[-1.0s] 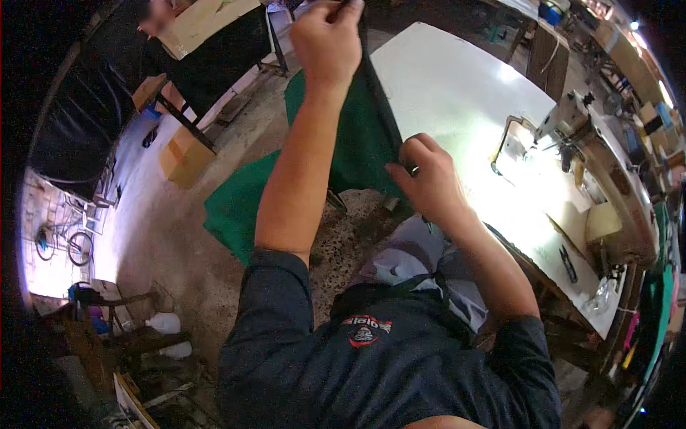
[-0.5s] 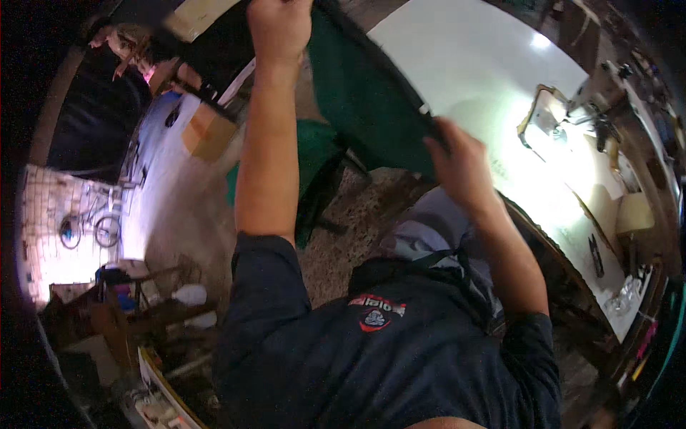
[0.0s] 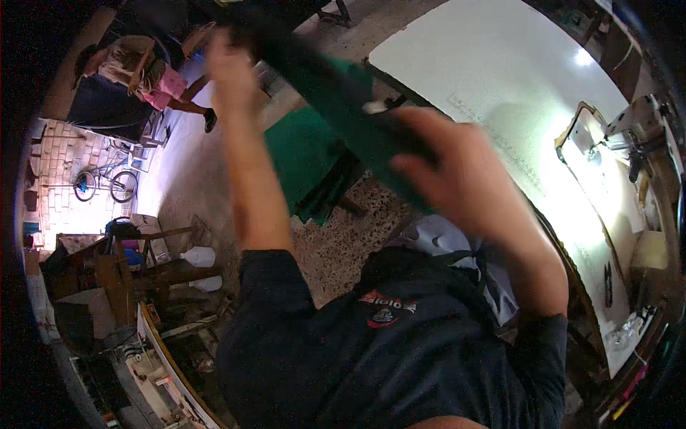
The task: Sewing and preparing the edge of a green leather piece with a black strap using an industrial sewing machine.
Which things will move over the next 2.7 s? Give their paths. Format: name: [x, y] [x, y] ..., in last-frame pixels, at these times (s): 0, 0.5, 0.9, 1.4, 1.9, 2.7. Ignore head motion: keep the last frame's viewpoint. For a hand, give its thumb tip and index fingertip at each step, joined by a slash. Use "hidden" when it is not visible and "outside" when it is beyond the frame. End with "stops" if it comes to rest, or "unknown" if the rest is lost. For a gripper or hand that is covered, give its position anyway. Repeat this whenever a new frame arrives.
green leather piece with black strap edge: [348, 107] [258, 126] [312, 140] [312, 139] [318, 133] [318, 133]
left hand: [247, 35]/[237, 24] [358, 77]/[360, 54] [357, 168]/[334, 149] [332, 175]/[324, 157] [329, 171]/[324, 158] [338, 177]/[324, 168]
right hand: [405, 165]/[398, 130] [321, 215]/[327, 196] [412, 211]/[408, 208] [417, 207]/[413, 204] [413, 210]/[409, 204] [564, 354]/[571, 318]

